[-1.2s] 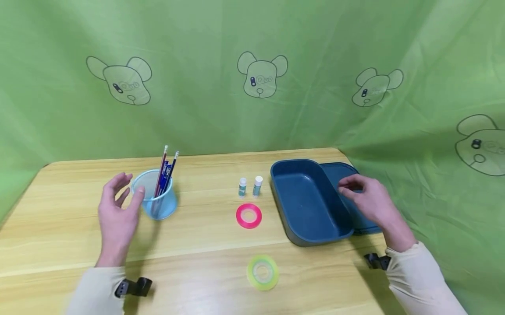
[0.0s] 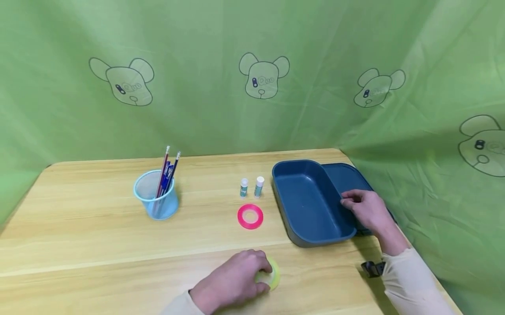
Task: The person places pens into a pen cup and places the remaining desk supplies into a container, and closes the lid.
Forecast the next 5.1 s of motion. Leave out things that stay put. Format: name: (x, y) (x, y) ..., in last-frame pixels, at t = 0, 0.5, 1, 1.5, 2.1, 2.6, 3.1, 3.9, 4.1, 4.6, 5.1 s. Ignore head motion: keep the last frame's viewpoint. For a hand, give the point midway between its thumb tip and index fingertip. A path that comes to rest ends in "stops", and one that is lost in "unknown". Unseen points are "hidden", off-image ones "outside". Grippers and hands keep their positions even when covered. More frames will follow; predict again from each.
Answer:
yellow-green tape roll: (265, 274) (264, 273) (264, 272) (265, 269) (269, 248) (289, 220) (304, 208) (316, 217) (315, 218) (308, 223) (307, 223)
left hand: (282, 278) (276, 285) (277, 280) (277, 277) (286, 257) (302, 231) (317, 219) (329, 226) (329, 227) (321, 229) (318, 227)

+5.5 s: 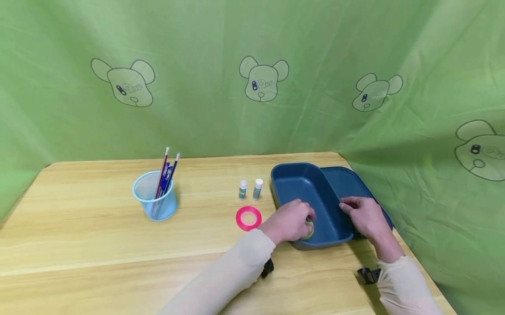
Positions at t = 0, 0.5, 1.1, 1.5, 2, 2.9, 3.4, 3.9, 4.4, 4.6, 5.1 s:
pink tape roll: (249, 218) (249, 218) (249, 218) (250, 219) (250, 218) (249, 218) (249, 217) (262, 210) (286, 203) (294, 201) (313, 201)
left hand: (324, 222) (302, 204) (265, 219) (265, 221) (262, 226) (265, 229) (266, 227) (280, 214) (301, 209) (308, 209) (326, 207)

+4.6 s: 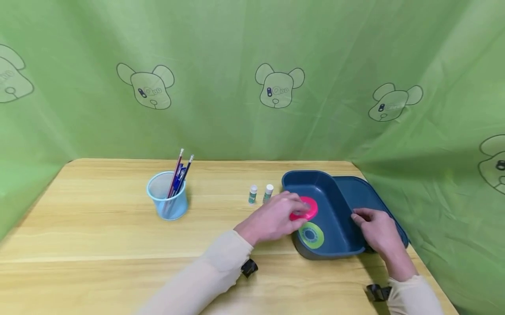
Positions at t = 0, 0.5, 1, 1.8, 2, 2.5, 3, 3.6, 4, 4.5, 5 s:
pink tape roll: (305, 208) (324, 209) (327, 210) (317, 217) hidden hidden hidden (310, 213) stops
left hand: (319, 217) (337, 217) (342, 217) (328, 224) (327, 222) (327, 221) (328, 210) (314, 195) (295, 195) (267, 184) (263, 187)

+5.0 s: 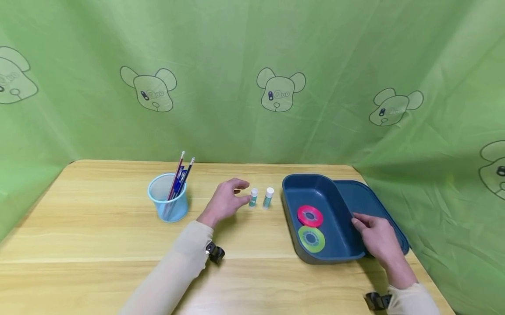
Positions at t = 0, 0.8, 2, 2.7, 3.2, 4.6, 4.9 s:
white and teal glue stick: (253, 197) (253, 197) (251, 194) (268, 185) (306, 201) (339, 238) (339, 237)
left hand: (263, 190) (268, 193) (266, 191) (284, 183) (321, 199) (351, 234) (351, 232)

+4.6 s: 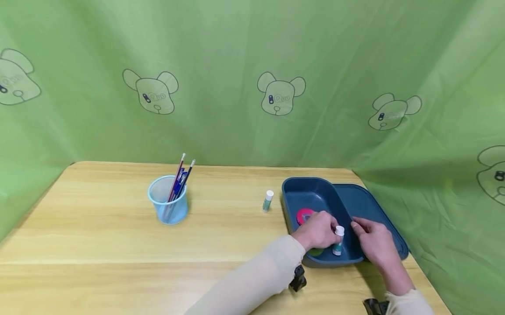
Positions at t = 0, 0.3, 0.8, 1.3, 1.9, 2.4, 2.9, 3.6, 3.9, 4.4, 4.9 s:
left hand: (351, 237) (350, 236) (351, 239) (353, 233) (352, 223) (331, 214) (273, 184) (269, 193) (280, 196) (284, 198) (286, 198)

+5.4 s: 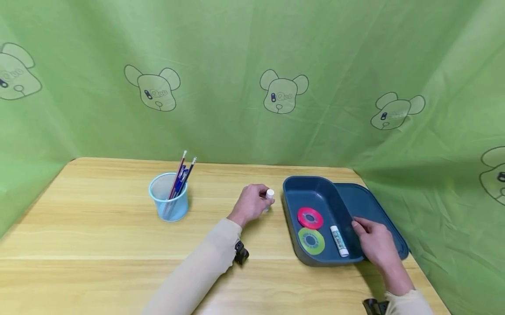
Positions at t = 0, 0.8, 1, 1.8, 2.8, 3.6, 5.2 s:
white and teal glue stick: (268, 199) (290, 191) (305, 196) (323, 210) (327, 224) (329, 227) (330, 227)
left hand: (286, 197) (306, 189) (319, 192) (338, 205) (339, 216) (336, 214) (417, 261)
right hand: (364, 218) (363, 217) (363, 218) (364, 218) (364, 218) (364, 218) (412, 224)

